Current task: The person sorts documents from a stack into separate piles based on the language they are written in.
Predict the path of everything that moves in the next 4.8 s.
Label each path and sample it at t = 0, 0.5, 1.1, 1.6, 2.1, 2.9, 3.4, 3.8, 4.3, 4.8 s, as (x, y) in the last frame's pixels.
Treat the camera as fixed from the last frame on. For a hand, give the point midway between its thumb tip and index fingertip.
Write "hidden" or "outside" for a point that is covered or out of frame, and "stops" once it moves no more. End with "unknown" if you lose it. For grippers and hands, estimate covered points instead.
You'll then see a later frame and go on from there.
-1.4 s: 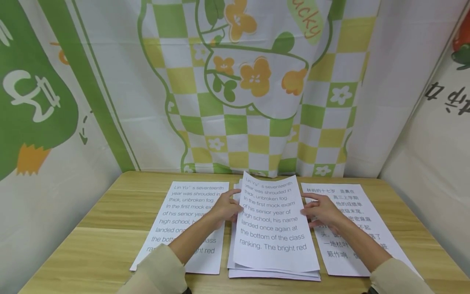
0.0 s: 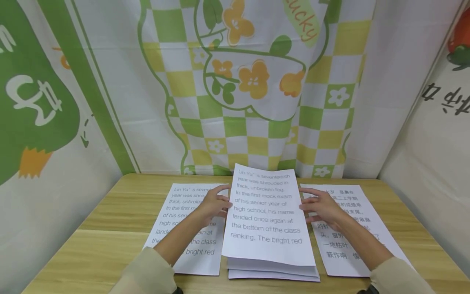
white sheet with English text: (267, 211) (250, 210) (233, 211) (220, 216) (208, 218) (196, 221) stops
left hand: (225, 194) (210, 193) (194, 196) (183, 200) (173, 202) (160, 203) (159, 203) (160, 202) (172, 204) (169, 205)
right hand: (292, 197) (277, 195) (260, 195) (248, 196) (237, 199) (230, 204) (225, 206) (223, 208) (234, 204) (256, 200)

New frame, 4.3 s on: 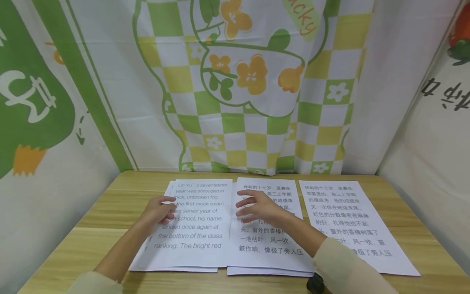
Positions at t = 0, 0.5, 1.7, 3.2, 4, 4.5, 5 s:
left hand: (170, 202) (167, 203) (223, 204) (224, 202) (227, 201) (230, 198) (230, 197)
right hand: (232, 201) (254, 198) (298, 199) (297, 199) (293, 198) stops

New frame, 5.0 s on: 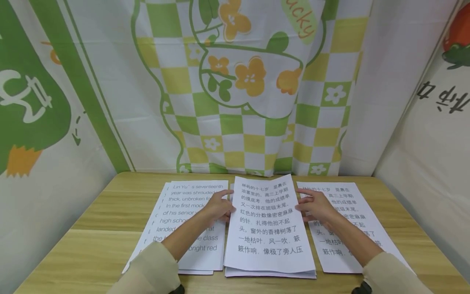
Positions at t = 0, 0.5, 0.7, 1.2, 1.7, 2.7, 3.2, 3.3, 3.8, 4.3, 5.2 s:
white sheet with Chinese text: (267, 221) (279, 215) (285, 217) (304, 218) (323, 223) (345, 223) stops
left hand: (228, 199) (235, 194) (242, 194) (258, 197) (273, 202) (297, 207) (302, 210) (302, 210) (302, 209) (286, 206) (250, 198)
right hand: (288, 197) (300, 192) (305, 193) (323, 195) (335, 196) (359, 199) unknown

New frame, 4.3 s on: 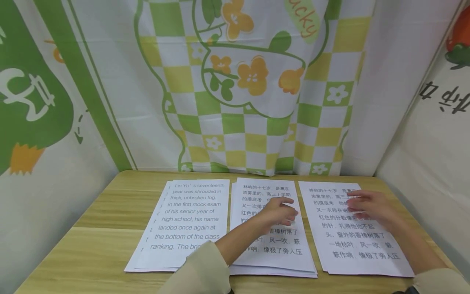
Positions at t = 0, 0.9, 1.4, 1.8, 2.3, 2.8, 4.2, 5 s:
left hand: (288, 206) (251, 197) (236, 196) stops
right hand: (339, 198) (297, 200) (295, 200) (294, 200) (294, 200) (294, 197) stops

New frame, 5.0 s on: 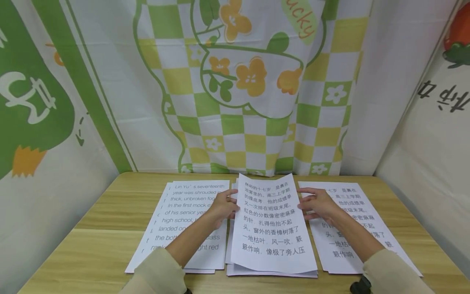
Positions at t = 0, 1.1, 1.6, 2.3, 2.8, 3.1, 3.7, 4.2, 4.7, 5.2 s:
white sheet with Chinese text: (269, 221) (298, 222) (313, 224) (327, 225) (338, 223) (342, 224) stops
left hand: (233, 198) (256, 198) (269, 202) (279, 205) (289, 207) (293, 208) (296, 209) (297, 210) (298, 208) (292, 206)
right hand: (291, 196) (311, 193) (322, 195) (337, 197) (347, 196) (350, 196) (357, 198) (359, 201) (361, 203) (353, 201)

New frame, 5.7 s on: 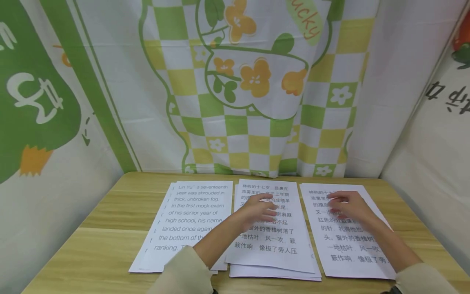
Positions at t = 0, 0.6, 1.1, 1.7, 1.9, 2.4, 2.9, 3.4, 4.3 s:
left hand: (267, 201) (240, 197) (232, 198) (231, 198) (231, 197) (230, 195) (229, 195) (230, 196) (235, 199)
right hand: (320, 200) (302, 199) (297, 201) (298, 202) (298, 202) (299, 200) (298, 200) (295, 200) (291, 202)

